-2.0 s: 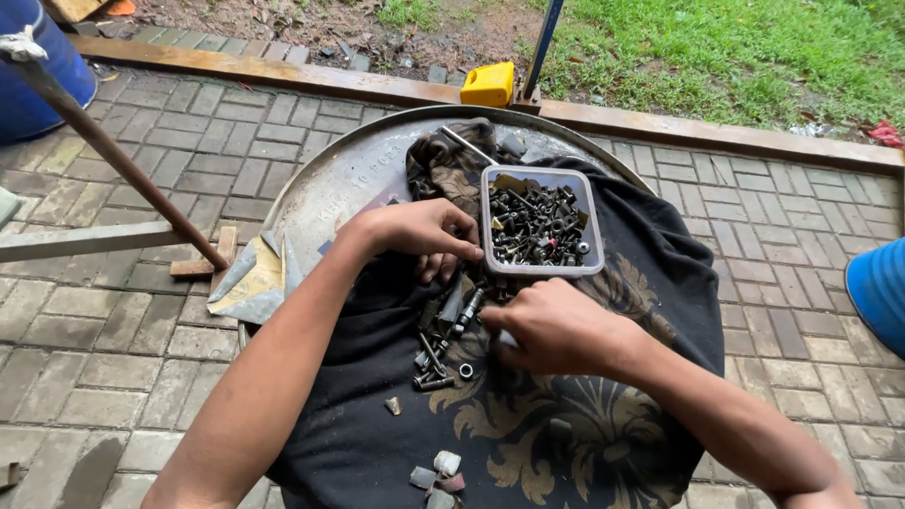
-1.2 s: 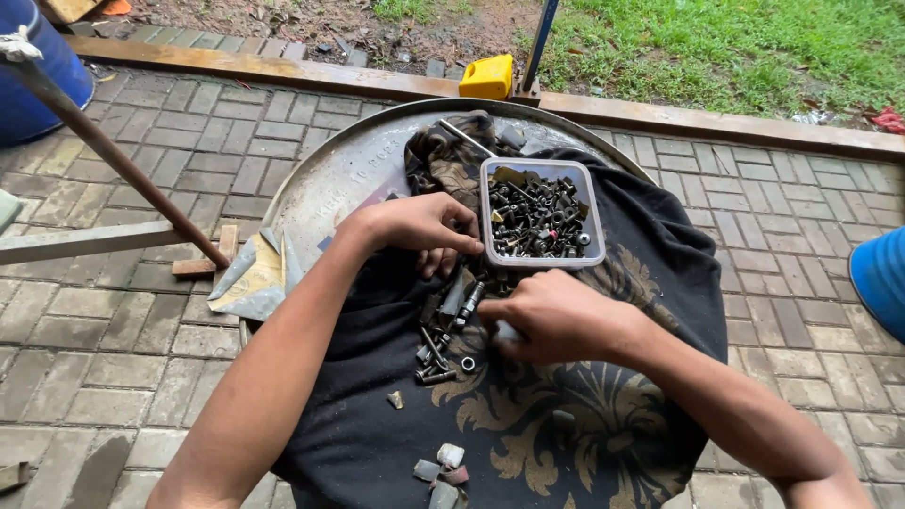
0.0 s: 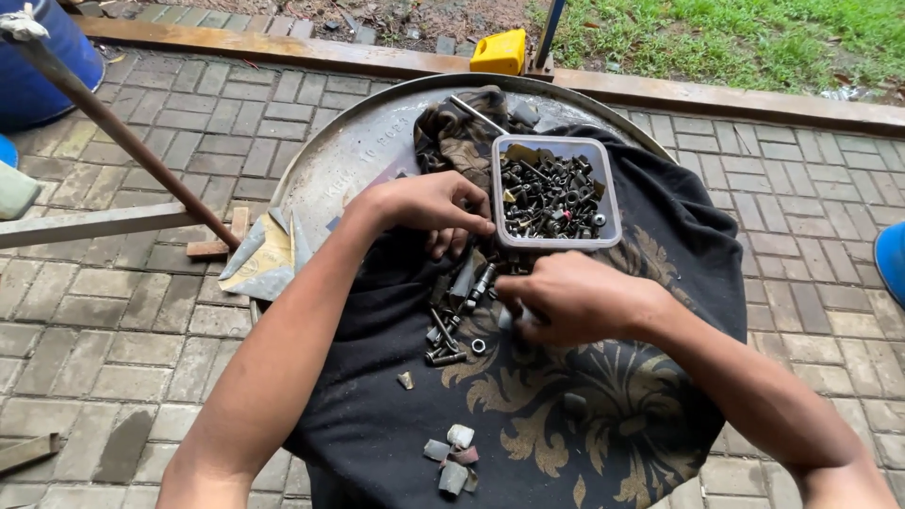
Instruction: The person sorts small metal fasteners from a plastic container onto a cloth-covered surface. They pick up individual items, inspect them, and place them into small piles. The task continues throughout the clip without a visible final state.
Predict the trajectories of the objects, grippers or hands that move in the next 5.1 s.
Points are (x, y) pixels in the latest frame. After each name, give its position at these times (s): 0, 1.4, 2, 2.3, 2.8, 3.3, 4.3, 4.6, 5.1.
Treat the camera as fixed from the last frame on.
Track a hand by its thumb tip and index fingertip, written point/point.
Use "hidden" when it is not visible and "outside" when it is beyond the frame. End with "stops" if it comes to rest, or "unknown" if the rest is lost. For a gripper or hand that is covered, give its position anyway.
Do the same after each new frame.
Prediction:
right hand: (525, 330)/(515, 309) (530, 305)/(528, 285) (522, 318)/(514, 298) (519, 319)/(517, 307) (516, 324)/(508, 307) (517, 321)/(503, 297) (521, 300)/(512, 278) (517, 313)/(503, 289) (519, 297)/(514, 279)

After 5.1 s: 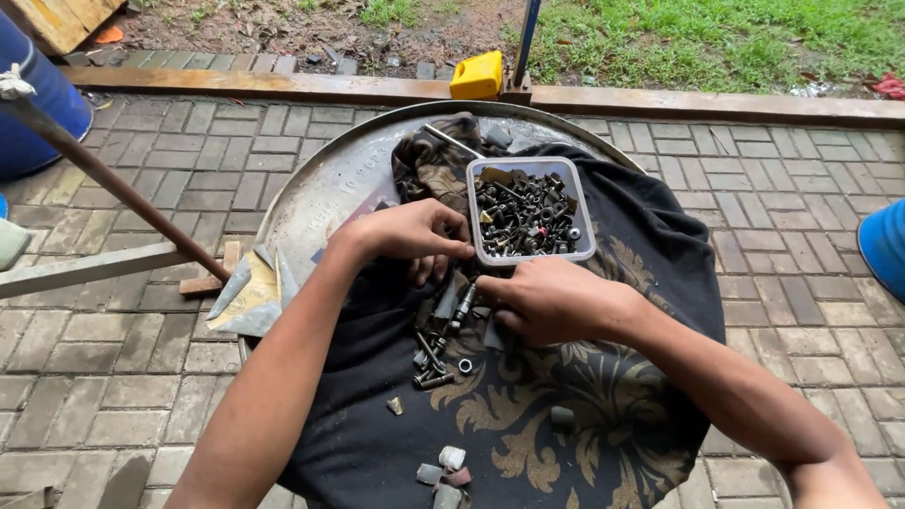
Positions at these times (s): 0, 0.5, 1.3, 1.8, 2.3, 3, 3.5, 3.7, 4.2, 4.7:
right hand: (500, 315)/(494, 298) (509, 325)/(495, 307) (501, 318)/(487, 302) (503, 315)/(494, 297) (500, 318)/(491, 300) (494, 340)/(485, 326) (502, 339)/(489, 324) (506, 314)/(497, 296) stops

